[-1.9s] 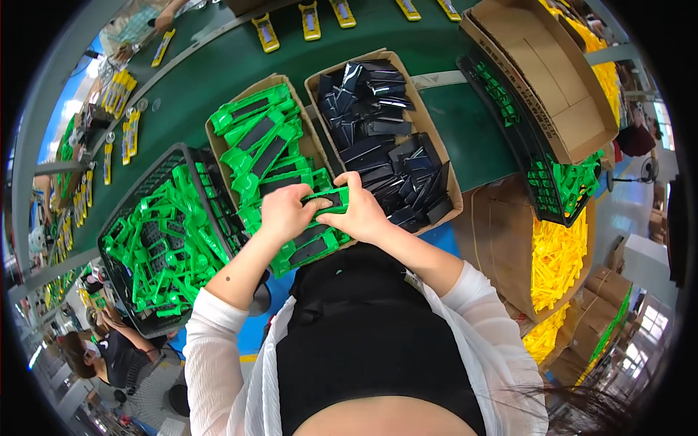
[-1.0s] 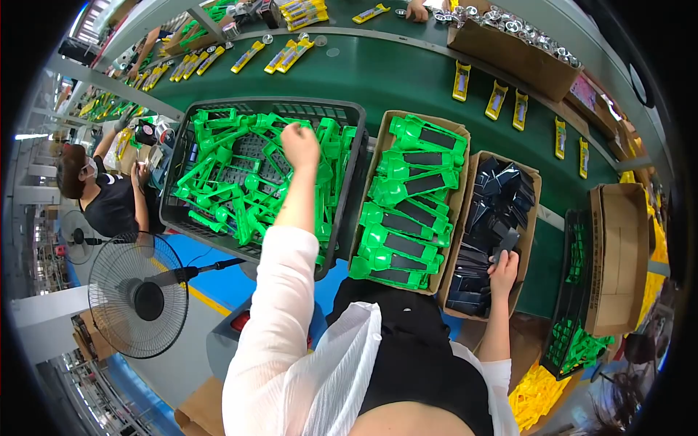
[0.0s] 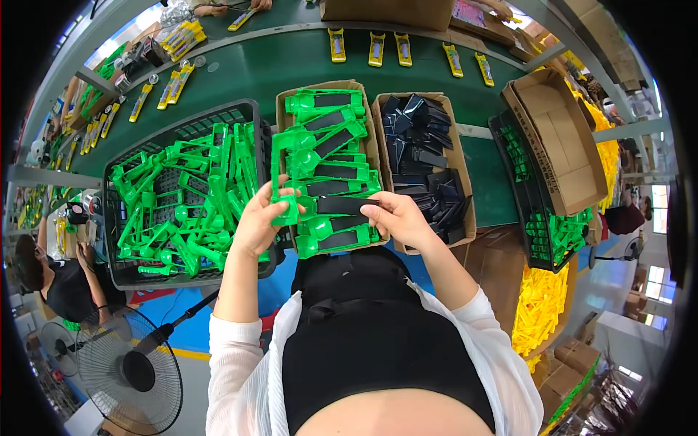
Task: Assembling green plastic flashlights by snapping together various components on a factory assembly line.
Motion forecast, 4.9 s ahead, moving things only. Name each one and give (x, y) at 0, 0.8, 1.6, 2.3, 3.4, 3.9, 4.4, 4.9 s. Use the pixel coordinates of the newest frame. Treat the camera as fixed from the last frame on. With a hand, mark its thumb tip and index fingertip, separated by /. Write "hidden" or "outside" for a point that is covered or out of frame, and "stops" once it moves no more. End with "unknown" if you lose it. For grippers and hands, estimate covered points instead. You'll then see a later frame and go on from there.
green flashlight shell: (285, 177) (336, 218) (335, 206) (339, 218) (327, 100) stops
green flashlight shell: hidden hidden hidden hidden hidden hidden (200, 186) (299, 195)
black solar panel: hidden hidden hidden hidden hidden hidden (412, 180) (365, 194)
left hand: (286, 197)/(288, 180) (317, 217)/(323, 212) (314, 216)/(319, 208) (327, 224)/(324, 219) (323, 107)/(316, 89) (308, 146)/(303, 133) (192, 187)/(189, 185) (288, 208)/(293, 184)
right hand: (364, 210)/(366, 213) (368, 209)/(382, 218) (355, 197)/(369, 182) (358, 212)/(369, 208) (415, 208)/(416, 204) (436, 172)/(443, 168) (418, 182)/(420, 181) (369, 201)/(367, 200)

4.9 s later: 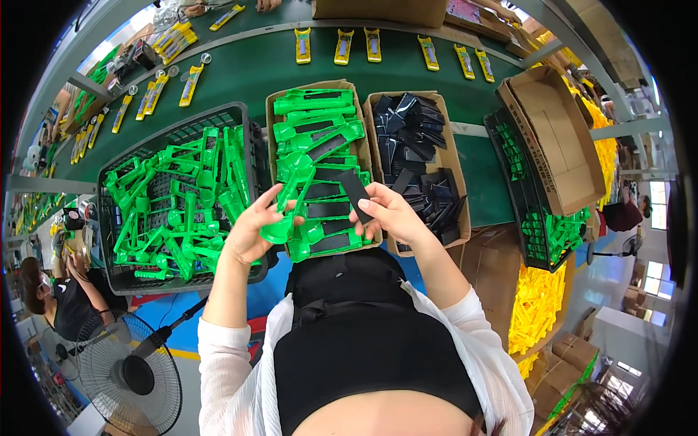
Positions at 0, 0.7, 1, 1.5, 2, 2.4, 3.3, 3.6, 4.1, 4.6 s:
green flashlight shell: (289, 198) (315, 198) (312, 195) (307, 217) (320, 226) (329, 225) (346, 175) (328, 139) (320, 142) (320, 142)
black solar panel: (356, 196) (327, 196) (331, 209) (333, 220) (333, 223) (337, 221) (350, 171) (336, 139) (329, 135) (329, 135)
black solar panel: hidden hidden hidden hidden hidden hidden hidden hidden (428, 190) (387, 175)
left hand: (278, 212)/(284, 187) (304, 204)/(311, 202) (310, 211)/(311, 206) (302, 225)/(306, 216) (306, 228)/(310, 222) (310, 230)/(314, 219) (340, 182)/(330, 173) (327, 165)/(334, 144) (245, 158)/(233, 143) (244, 214)/(236, 211)
right hand: (360, 203)/(358, 202) (340, 206)/(346, 175) (352, 205)/(355, 194) (357, 213)/(371, 220) (354, 216)/(373, 224) (354, 215)/(369, 214) (359, 194)/(368, 169) (399, 185)/(414, 185) (421, 192)/(425, 195) (378, 191)/(379, 187)

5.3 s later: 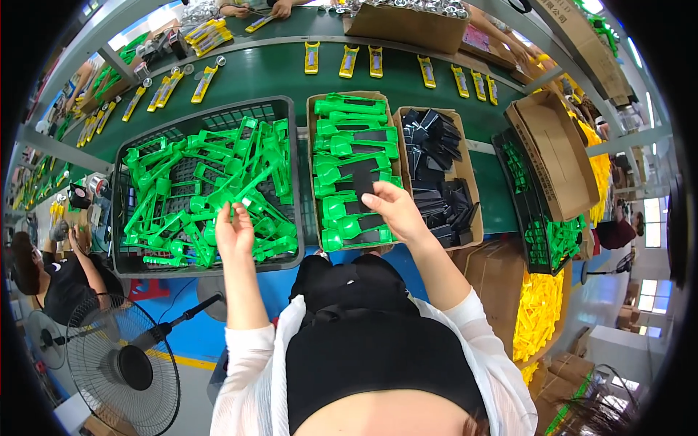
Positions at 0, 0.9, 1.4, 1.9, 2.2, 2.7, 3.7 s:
green flashlight shell: (251, 187) (374, 190) (326, 203) (335, 232) (337, 234) (344, 225) (380, 216)
black solar panel: (364, 183) (372, 210) (359, 218) (350, 224) (351, 230) (350, 220) hidden
left hand: (224, 205)/(226, 203) (330, 224)/(338, 203) (304, 221)/(307, 212) (316, 229)/(321, 225) (317, 231)/(321, 227) (324, 228)/(328, 224) (376, 216)/(363, 209)
right hand: (367, 194)/(364, 189) (374, 206)/(364, 213) (377, 210)/(378, 219) (365, 219)/(374, 228) (368, 222)/(376, 231) (364, 215)/(387, 212) (383, 222)/(385, 221)

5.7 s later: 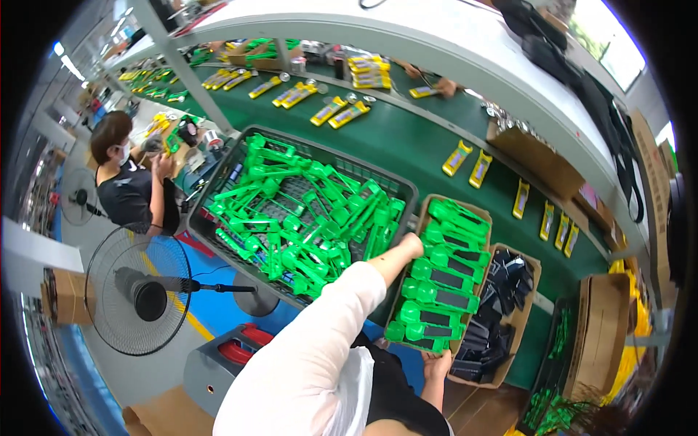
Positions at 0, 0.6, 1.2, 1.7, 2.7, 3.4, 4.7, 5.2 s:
cardboard tray of green shells: (442, 275) (450, 264) (396, 180) (279, 66) (309, 105) (294, 95) stops
empty cardboard tray: (598, 332) (598, 332) (598, 332) (598, 332) (598, 332) (598, 332) (505, 281) (439, 268)
left hand: (385, 240)/(383, 240) (415, 240)/(416, 240) (347, 185)/(354, 179) (243, 71)/(251, 71) (272, 111)/(282, 115) (331, 172)/(332, 164) (447, 360)/(435, 322) (312, 263)/(303, 246)
right hand: (430, 338)/(422, 332) (481, 348)/(472, 335) (507, 231)/(494, 222) (381, 40)/(371, 47) (370, 134)/(364, 140) (549, 393)/(553, 394) (524, 360)/(523, 358) (419, 342)/(424, 329)

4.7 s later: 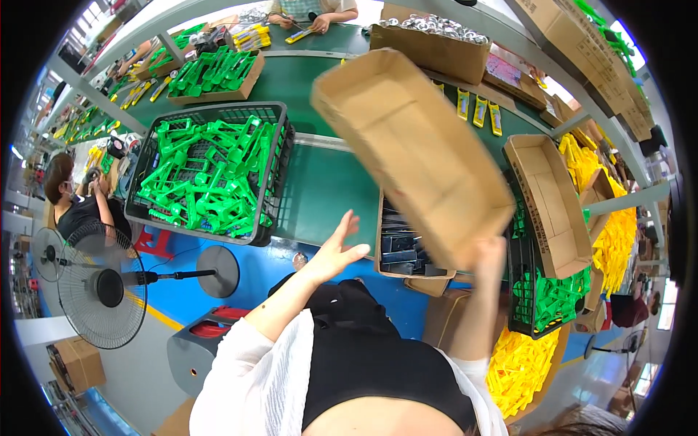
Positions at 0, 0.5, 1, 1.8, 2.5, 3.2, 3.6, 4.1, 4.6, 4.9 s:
empty cardboard tray: (414, 158) (337, 159) (340, 207) (339, 206) (341, 205) (339, 202) (329, 202) (322, 202) (325, 190) (325, 190)
bunch of green flashlight shells: hidden hidden (171, 138) (174, 146) (187, 146) (191, 152) (196, 161) (218, 167) hidden hidden
left hand: (364, 244)/(346, 212) (229, 190)/(221, 180) (226, 171)/(222, 169) (178, 145)/(165, 146) (190, 153)/(190, 140) (198, 150)/(187, 148) (203, 158)/(195, 155) (236, 192)/(231, 172) (228, 238)/(230, 242) (235, 203)/(229, 196)
right hand: (475, 242)/(475, 241) (341, 241)/(341, 225) (317, 227)/(321, 227) (327, 220)/(330, 218) (327, 222)/(328, 220) (327, 223)/(328, 220) (324, 222)/(326, 219) (316, 214)/(321, 214) (249, 247)/(258, 242) (290, 251)/(288, 247)

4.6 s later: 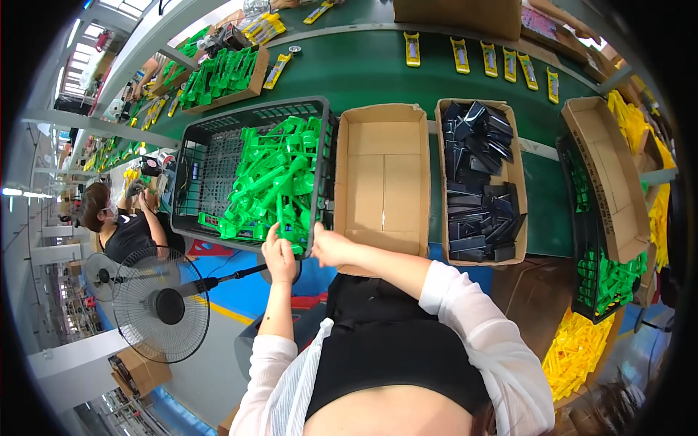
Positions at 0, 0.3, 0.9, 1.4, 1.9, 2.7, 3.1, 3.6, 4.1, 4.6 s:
green flashlight shell: hidden (279, 195) (272, 168) (343, 201) (378, 169) (364, 229) (369, 229) (383, 229) stops
black solar panel: hidden hidden hidden (466, 171) (399, 202) (378, 228) (376, 227) (387, 231) (381, 237) (388, 227)
left hand: (287, 241)/(289, 244) (289, 203)/(280, 196) (252, 178)/(263, 181) (328, 224)/(334, 211) (361, 199)/(380, 194) (347, 224)/(353, 221) (346, 225)/(353, 221) (375, 232)/(369, 227) (342, 231)/(348, 194) (357, 234)/(351, 208)
right hand: (310, 248)/(319, 240) (354, 246)/(351, 241) (465, 185)/(466, 183) (474, 174)/(474, 173) (403, 213)/(410, 214) (392, 227)/(405, 240) (394, 221)/(417, 224) (388, 232)/(413, 228) (402, 259)/(418, 235) (408, 245)/(416, 228)

